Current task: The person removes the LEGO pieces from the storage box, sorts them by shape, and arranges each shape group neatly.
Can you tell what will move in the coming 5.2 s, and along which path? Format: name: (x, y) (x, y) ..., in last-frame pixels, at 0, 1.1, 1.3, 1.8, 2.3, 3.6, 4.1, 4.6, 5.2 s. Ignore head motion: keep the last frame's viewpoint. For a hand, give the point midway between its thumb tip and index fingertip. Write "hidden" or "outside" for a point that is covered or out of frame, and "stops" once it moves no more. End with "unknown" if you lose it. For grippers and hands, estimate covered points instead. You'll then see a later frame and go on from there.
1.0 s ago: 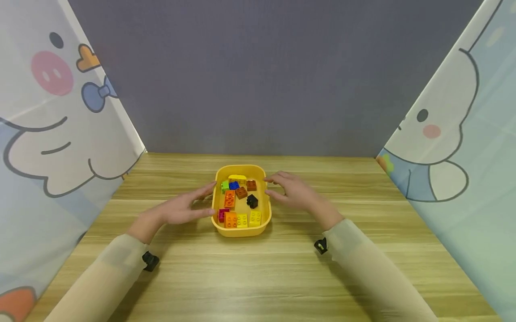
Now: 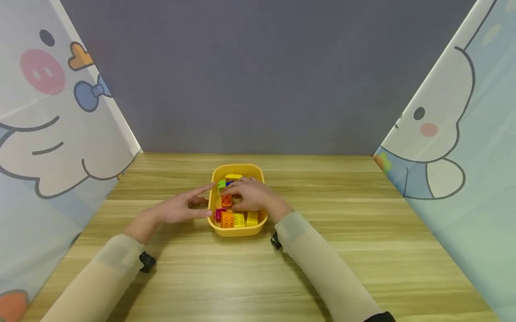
orange rectangular LEGO brick: (227, 200) (223, 199) (223, 193) (229, 190) (233, 180) (279, 186) stops
right hand: (222, 205) (222, 201) (223, 197) (222, 190) (230, 181) (278, 186) (277, 187) (277, 187) (255, 182)

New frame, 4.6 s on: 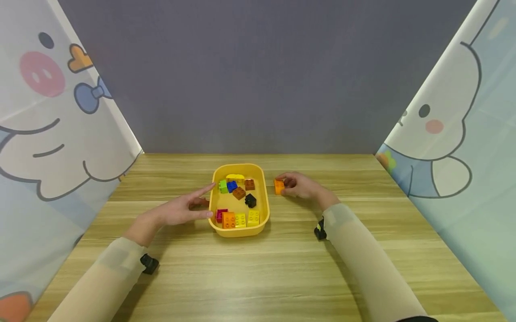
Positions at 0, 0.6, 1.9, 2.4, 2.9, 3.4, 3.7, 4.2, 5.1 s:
orange rectangular LEGO brick: (229, 220) (229, 220) (229, 217) (229, 208) (232, 198) (236, 187) (265, 172) (293, 177) (295, 185)
right hand: (278, 187) (256, 182) (228, 221) (227, 208) (226, 201) (234, 189) (264, 174) (293, 178) (295, 185)

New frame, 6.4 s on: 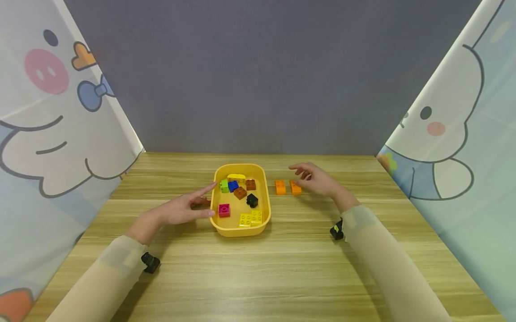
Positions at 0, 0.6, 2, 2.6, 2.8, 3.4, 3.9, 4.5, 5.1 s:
yellow rectangular LEGO brick: (245, 220) (245, 220) (238, 220) (237, 218) (237, 217) (237, 216) (236, 208) (251, 178) (301, 174)
right hand: (291, 176) (248, 187) (234, 215) (231, 219) (232, 220) (232, 220) (231, 212) (249, 182) (301, 175)

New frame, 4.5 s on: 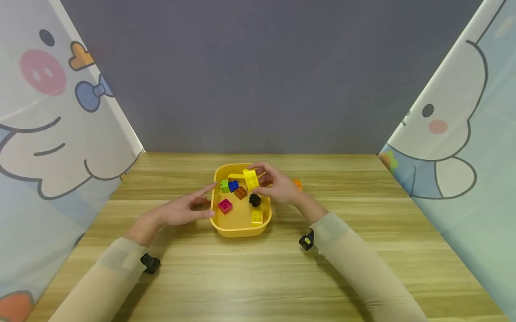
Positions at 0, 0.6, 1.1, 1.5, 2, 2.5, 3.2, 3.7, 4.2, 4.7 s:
yellow rectangular LEGO brick: (251, 179) (301, 174) (312, 180) (315, 184) (312, 184) stops
right hand: (249, 182) (302, 175) (315, 183) (315, 184) (313, 185) (313, 186) (316, 181) (290, 175) (252, 196) (245, 217)

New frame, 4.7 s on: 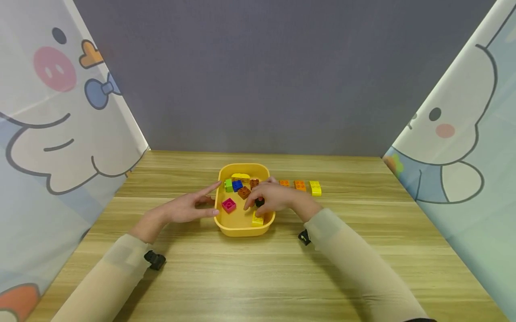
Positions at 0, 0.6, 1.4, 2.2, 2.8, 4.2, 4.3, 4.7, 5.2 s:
yellow rectangular LEGO brick: (258, 219) (250, 220) (245, 217) (245, 216) (244, 211) (308, 173) (315, 173) (331, 181) (334, 187)
right hand: (249, 216) (245, 218) (242, 214) (242, 219) (239, 215) (308, 174) (315, 175) (331, 183) (334, 189)

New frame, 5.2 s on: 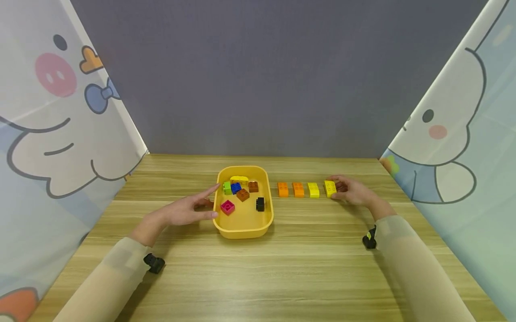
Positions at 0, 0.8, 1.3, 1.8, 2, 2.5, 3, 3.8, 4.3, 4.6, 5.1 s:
right hand: (331, 190) (329, 191) (331, 189) (313, 177) (292, 177) (245, 177) (237, 182) (237, 189) (234, 193) (234, 192) (231, 189)

